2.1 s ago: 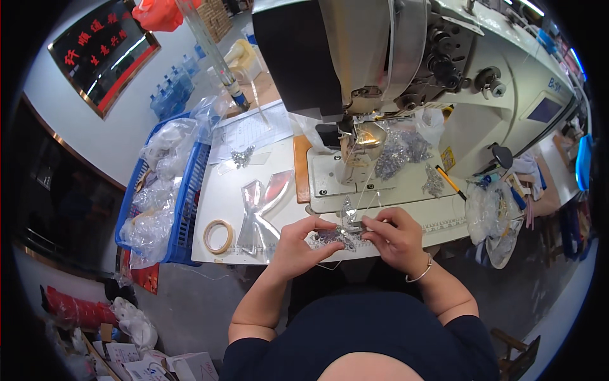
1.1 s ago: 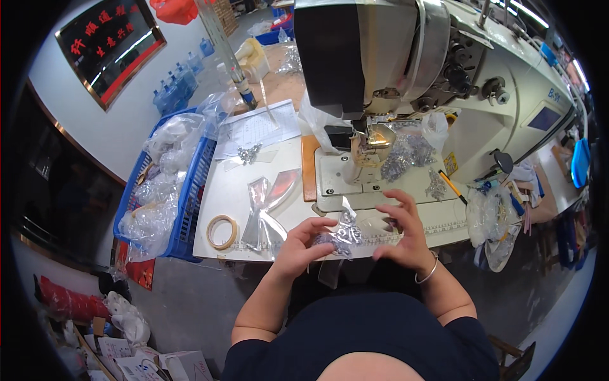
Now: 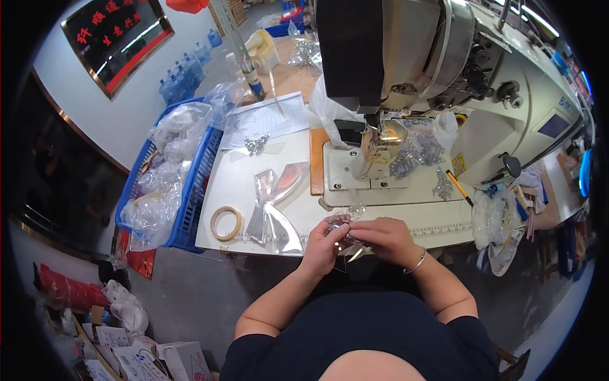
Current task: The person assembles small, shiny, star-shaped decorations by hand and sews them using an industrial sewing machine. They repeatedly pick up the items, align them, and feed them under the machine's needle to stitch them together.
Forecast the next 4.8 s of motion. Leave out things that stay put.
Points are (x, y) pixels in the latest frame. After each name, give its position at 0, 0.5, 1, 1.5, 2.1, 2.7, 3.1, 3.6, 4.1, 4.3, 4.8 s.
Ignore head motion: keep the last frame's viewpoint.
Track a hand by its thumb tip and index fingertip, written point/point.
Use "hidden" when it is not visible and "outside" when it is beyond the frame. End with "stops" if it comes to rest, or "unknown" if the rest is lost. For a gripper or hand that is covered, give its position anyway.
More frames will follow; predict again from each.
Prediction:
silver rhinestone decoration on clear strap: (343, 231) (346, 228) (348, 231) (349, 229) (347, 214) (345, 216) (345, 216) (347, 220) (346, 219) (346, 218) (244, 122)
green and blue thread snips: (360, 251) (368, 221) (360, 222) (362, 223) (388, 212) (385, 205) (385, 203) (389, 206) (387, 205) (384, 206) (419, 208)
left hand: (343, 226)/(346, 218) (344, 229)/(347, 219) (348, 231)/(351, 221) (350, 231)/(352, 219) (350, 228)/(341, 202) (338, 221)/(327, 198) (332, 223)/(328, 200) (328, 229)/(330, 204) (324, 228)/(328, 203) (323, 224)/(327, 202) (230, 128)/(230, 115)
right hand: (364, 241)/(359, 229) (374, 229)/(376, 216) (368, 230)/(366, 216) (369, 228)/(367, 218) (375, 211)/(370, 203) (371, 212)/(369, 205) (373, 210)/(369, 204) (380, 205)/(373, 203) (379, 204)/(373, 203) (377, 203)/(371, 203) (410, 207)/(408, 203)

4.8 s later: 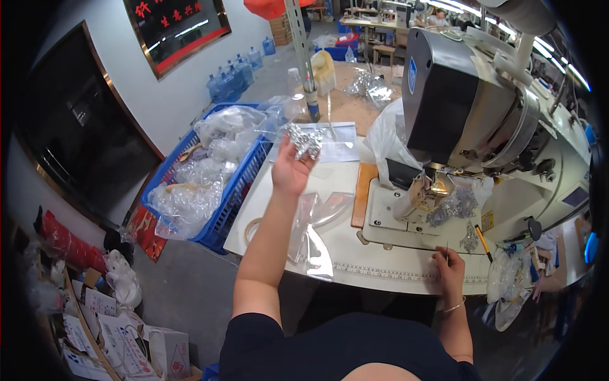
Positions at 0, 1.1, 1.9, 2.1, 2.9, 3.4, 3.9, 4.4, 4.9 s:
silver rhinestone decoration on clear strap: (305, 141) (303, 164) stops
silver rhinestone decoration: hidden hidden hidden hidden hidden hidden (448, 204) (417, 258) (394, 256)
clear plastic strap piece: hidden (317, 221) (314, 213) (316, 212) (391, 278) (356, 255) (369, 256) (368, 255) (381, 268)
left hand: (290, 143)/(292, 130) (309, 211)/(300, 199) (309, 211)/(302, 202) (310, 213)/(302, 201) (318, 223)/(316, 203) (349, 243)/(355, 235) (366, 251)/(371, 238) (358, 250)/(366, 233) (382, 263)/(382, 255)
right hand: (438, 255)/(437, 250) (414, 259)/(418, 248) (314, 199)/(321, 192) (316, 195)/(322, 191) (412, 232)/(417, 228) (461, 215)/(462, 213) (455, 212)/(458, 209) (423, 260)/(424, 256) (398, 254)/(394, 259)

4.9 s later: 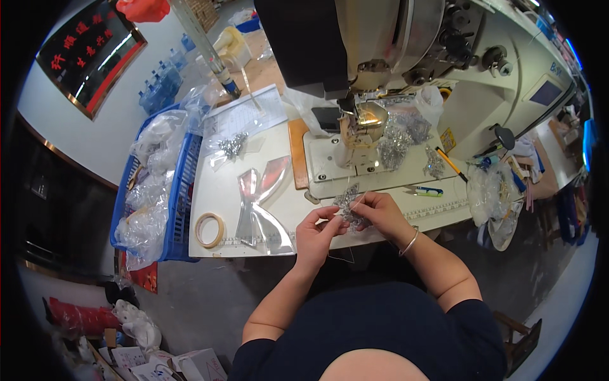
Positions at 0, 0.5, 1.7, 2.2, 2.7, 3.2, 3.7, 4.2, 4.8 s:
silver rhinestone decoration: (350, 207) (344, 207) (310, 226) (316, 228) (324, 224) (331, 222) stops
clear plastic strap piece: (343, 223) (346, 225) (311, 241) (315, 237) (323, 231) (330, 227) stops
left hand: (339, 219)/(337, 210) (336, 217)/(333, 209) (301, 238)/(298, 230) (309, 238)/(305, 220) (319, 242)/(317, 224) (322, 244)/(319, 225) (319, 239)/(318, 226) stops
right hand: (354, 204)/(353, 210) (348, 208)/(348, 212) (316, 228)/(315, 232) (323, 217)/(314, 224) (329, 215)/(322, 216) (332, 224)/(334, 209) (342, 234)/(333, 214) stops

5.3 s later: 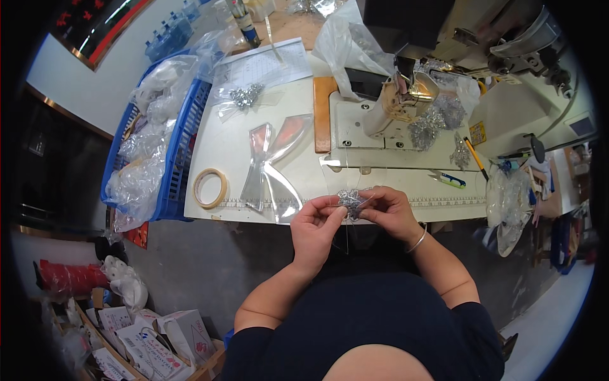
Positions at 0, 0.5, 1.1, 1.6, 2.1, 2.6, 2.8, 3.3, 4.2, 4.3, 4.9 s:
clear plastic strap piece: (346, 205) (346, 205) (349, 202) (362, 196) (363, 199) stops
left hand: (343, 210)/(337, 198) (343, 210)/(337, 197) (344, 203)/(326, 180) (348, 205)/(341, 183) (352, 203)/(349, 180) (343, 190)/(343, 188) (344, 190)/(345, 188) (345, 191)/(345, 188) (349, 206)/(353, 193) (350, 206)/(353, 192) (353, 202)/(355, 184)
right hand: (362, 214)/(359, 196) (363, 215)/(359, 196) (366, 214)/(363, 198) (368, 196)/(369, 185) (367, 198)/(366, 191) (366, 199)/(366, 191) (367, 199)/(367, 190) stops

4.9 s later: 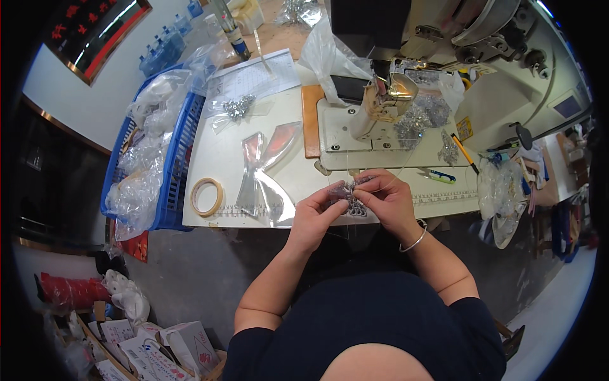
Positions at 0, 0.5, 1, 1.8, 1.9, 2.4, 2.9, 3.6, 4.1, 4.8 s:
silver rhinestone decoration: (349, 199) (353, 197) (351, 198) (349, 201) (349, 202) (346, 202) (351, 192) (376, 104) (376, 100) (375, 99)
clear plastic strap piece: (353, 202) (357, 200) (355, 200) (350, 202) (350, 203) (346, 204) (349, 196) (368, 113) (368, 105) (368, 103)
left hand: (344, 202)/(345, 185) (350, 201)/(348, 180) (350, 201)/(344, 180) (348, 206)/(346, 185) (347, 209)/(345, 188) (346, 205)/(343, 190) (352, 198)/(348, 193) (373, 93)/(368, 96) (360, 27)/(380, 46) (366, 33)/(379, 43)
right hand: (358, 195)/(359, 191) (360, 191)/(360, 187) (359, 192)/(361, 189) (362, 201)/(362, 184) (363, 206)/(362, 191) (358, 201)/(359, 192) (370, 191)/(375, 189) (394, 95)/(398, 103) (402, 98)/(402, 98) (399, 94)/(399, 93)

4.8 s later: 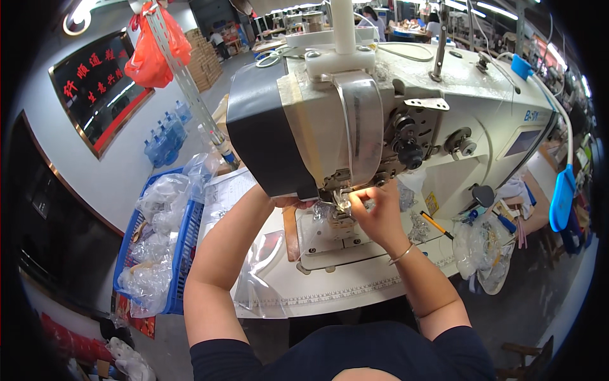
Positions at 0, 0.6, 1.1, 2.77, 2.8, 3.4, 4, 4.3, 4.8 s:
green and blue thread snips: hidden hidden (408, 253) (346, 282) (346, 280) (387, 286) (345, 296) (344, 298) (349, 294)
silver rhinestone decoration: (333, 211) (334, 236) (328, 284) (323, 290) (323, 290) (328, 285) (328, 298) stops
clear plastic strap piece: (327, 215) (334, 239) (325, 289) (324, 296) (324, 296) (339, 297) (344, 310) stops
left hand: (318, 153)/(332, 158) (324, 232)/(320, 233) (317, 285)/(315, 284) (313, 291)/(312, 289) (313, 291)/(312, 290) (311, 296)/(319, 294) (317, 302)/(324, 304) stops
right hand: (353, 202)/(354, 200) (365, 232)/(365, 222) (417, 253)/(414, 249) (345, 286)/(350, 276) (346, 285)/(351, 275) (388, 290)/(397, 270) (356, 300)/(357, 289) (355, 301)/(356, 291) (358, 294)/(360, 284)

